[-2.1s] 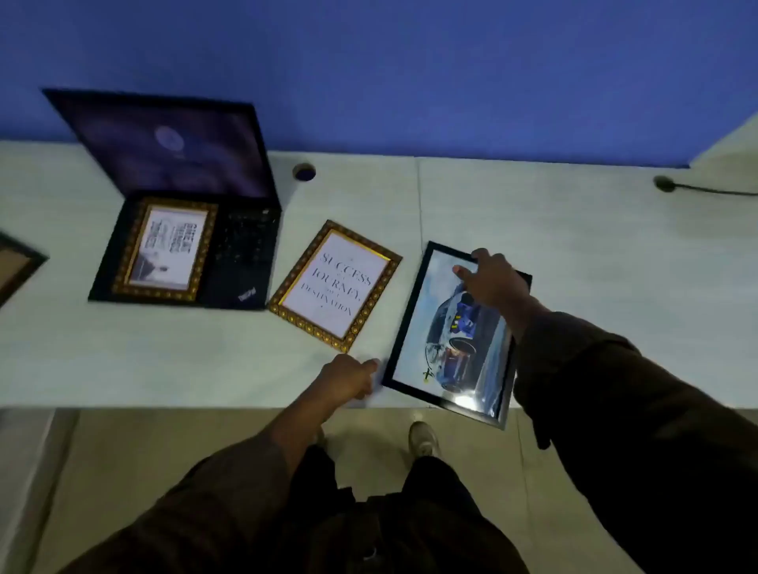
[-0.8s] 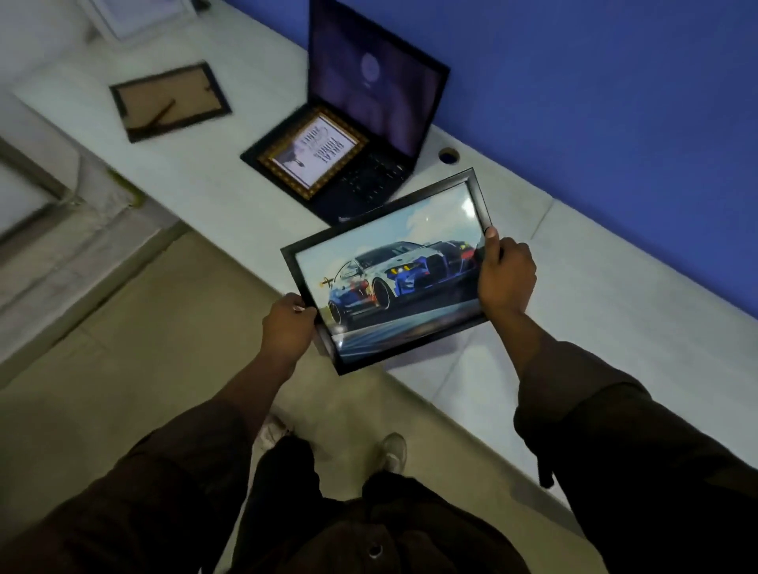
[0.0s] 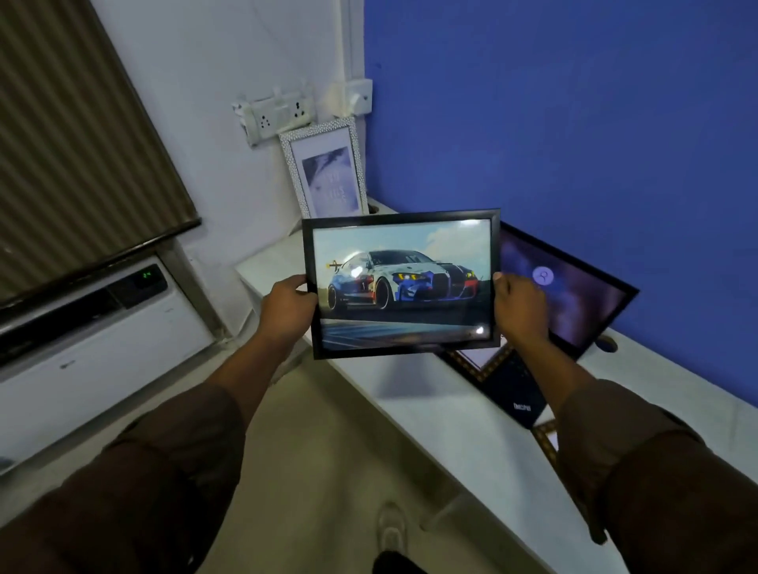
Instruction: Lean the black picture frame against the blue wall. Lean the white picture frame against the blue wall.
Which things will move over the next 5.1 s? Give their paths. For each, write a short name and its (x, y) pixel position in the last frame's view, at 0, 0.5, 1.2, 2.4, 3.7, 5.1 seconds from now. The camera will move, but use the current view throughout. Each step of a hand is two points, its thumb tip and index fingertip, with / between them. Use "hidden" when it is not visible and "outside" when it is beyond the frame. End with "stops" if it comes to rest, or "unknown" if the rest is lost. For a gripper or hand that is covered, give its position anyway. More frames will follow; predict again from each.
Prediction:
black picture frame with race car photo: (403, 284) (380, 224) (405, 197) (448, 218) stops
white patterned 'Small Steps' picture frame: (328, 178) (328, 178) (328, 178) (328, 178) (328, 178) (447, 193)
left hand: (310, 298)/(323, 281) (317, 220)/(316, 207) (355, 186)/(356, 180) (404, 197)/(413, 187) (310, 225)/(302, 227) (404, 178)/(412, 173)
right hand: (504, 273)/(501, 295) (457, 216)/(456, 231) (463, 187)/(466, 195) (468, 212)/(484, 221) (363, 191)/(380, 195) (532, 181)/(531, 199)

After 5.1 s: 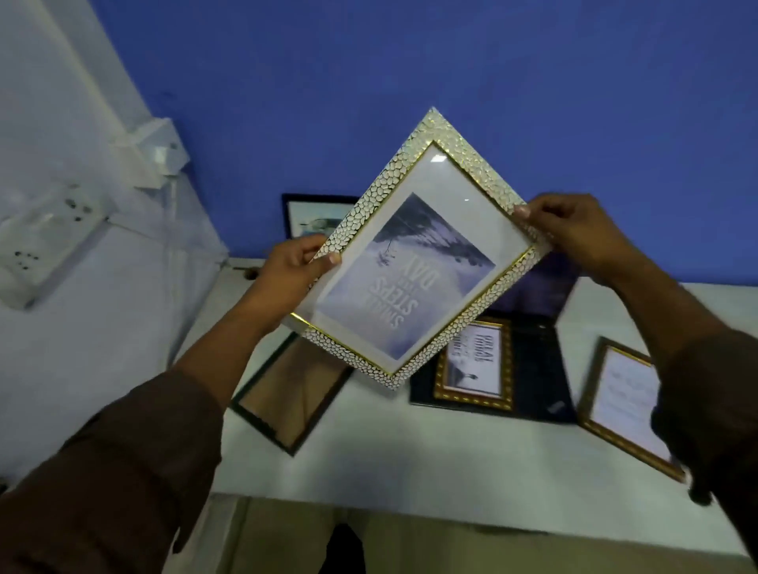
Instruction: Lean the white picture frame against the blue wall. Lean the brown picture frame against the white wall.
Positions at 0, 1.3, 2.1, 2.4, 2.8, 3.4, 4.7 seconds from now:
white patterned 'Small Steps' picture frame: (411, 254) (757, 204) (660, 245) (633, 244) (628, 247) (626, 253) (626, 253)
brown-gold 'Success is a Journey' picture frame: (634, 406) (634, 406) (634, 406) (634, 406) (634, 406) (631, 408) (400, 395)
left hand: (339, 258)/(347, 247) (713, 243)/(744, 246) (653, 234)/(647, 226) (632, 237)/(623, 233) (635, 242)/(617, 233) (616, 364)/(581, 369) (344, 416)/(345, 412)
right hand: (518, 204)/(519, 222) outside (748, 257)/(745, 264) (731, 249)/(719, 255) (733, 252)/(725, 263) (708, 400)/(712, 415) (441, 349)/(438, 368)

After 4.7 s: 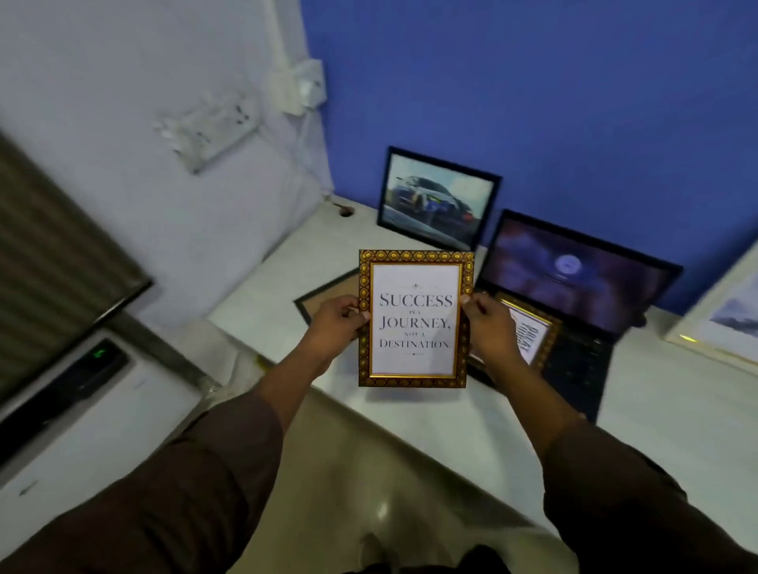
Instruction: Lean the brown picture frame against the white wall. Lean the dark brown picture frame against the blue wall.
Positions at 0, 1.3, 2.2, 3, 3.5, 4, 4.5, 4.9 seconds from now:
brown-gold 'Success is a Journey' picture frame: (415, 318) (286, 223) stops
dark brown 'Stay Focused' picture frame: (329, 296) (329, 296) (329, 296) (346, 304) (324, 273) (357, 291) (480, 341) (637, 398)
left hand: (365, 318)/(367, 317) (253, 235)/(253, 239) (252, 230)/(251, 238) (310, 313)/(308, 327) (325, 323)/(301, 304) (324, 313)/(332, 303) (429, 352)/(443, 341) (597, 341)/(609, 367)
right hand: (464, 295)/(456, 312) (308, 187)/(315, 191) (304, 201)/(313, 203) (382, 287)/(392, 296) (345, 250)/(350, 260) (386, 232)/(394, 244) (541, 335)/(520, 337) (742, 399)/(697, 404)

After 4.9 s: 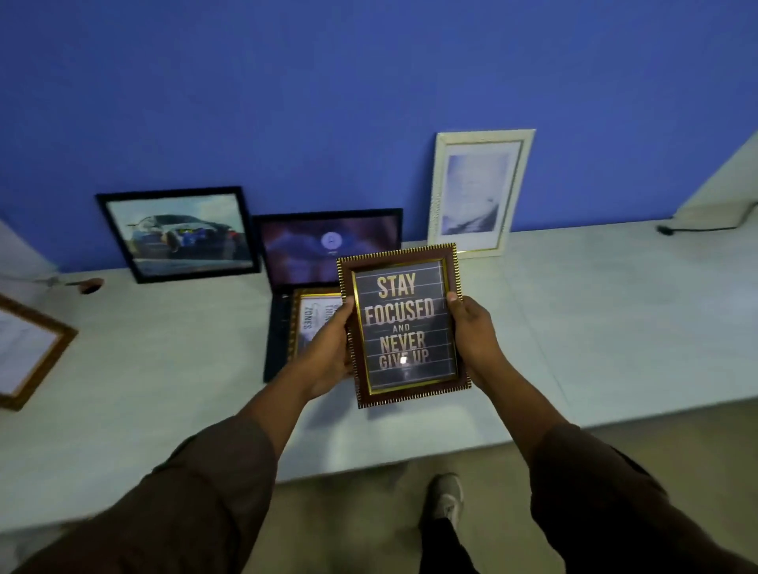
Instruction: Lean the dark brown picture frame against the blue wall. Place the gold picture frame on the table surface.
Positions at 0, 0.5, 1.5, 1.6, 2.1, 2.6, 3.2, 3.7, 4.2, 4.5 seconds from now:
dark brown 'Stay Focused' picture frame: (403, 325) (490, 283) stops
gold 'Great Things' picture frame: (315, 323) (315, 323) (315, 323) (315, 323) (315, 323) (315, 323) (315, 323) (323, 330) (275, 347) (206, 390)
left hand: (355, 300)/(378, 313) (445, 257)/(467, 268) (455, 250)/(471, 265) (451, 250)/(473, 264) (420, 273)/(423, 289) (314, 342)/(326, 346) (281, 352)/(270, 356) (297, 331)/(292, 345) (201, 326)/(205, 332) (110, 377)/(142, 389)
right hand: (450, 290)/(438, 306) (551, 248)/(520, 259) (541, 260)/(521, 264) (543, 260)/(524, 264) (563, 286)/(542, 298) (454, 331)/(433, 347) (366, 325)/(364, 334) (350, 328)/(348, 333) (301, 311)/(292, 314) (218, 338)/(216, 342)

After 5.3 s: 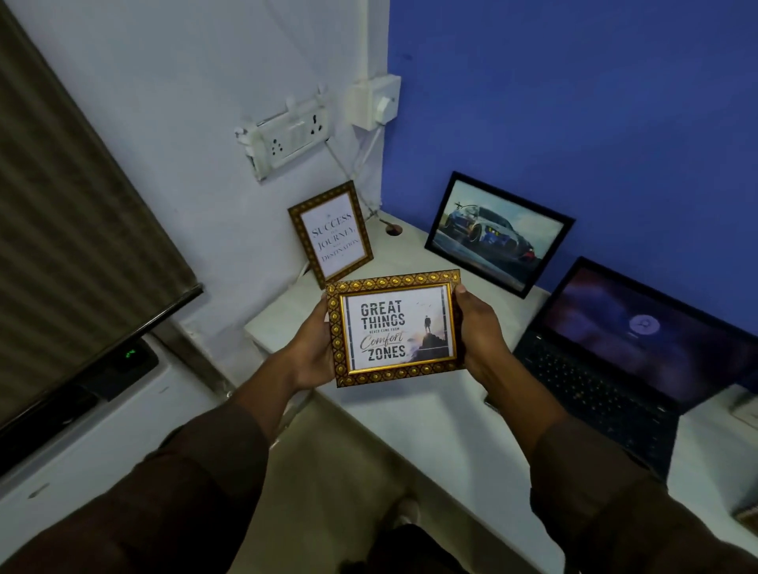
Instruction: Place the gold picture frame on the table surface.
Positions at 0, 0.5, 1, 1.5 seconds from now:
gold 'Great Things' picture frame: (396, 328) (414, 308) (415, 290) (416, 291)
left hand: (337, 289)/(378, 316) (366, 284)/(394, 292) (373, 273)/(390, 274) (378, 274)/(381, 269)
right hand: (462, 289)/(435, 300) (470, 273)/(448, 283) (465, 264)/(448, 269) (467, 268)/(449, 278)

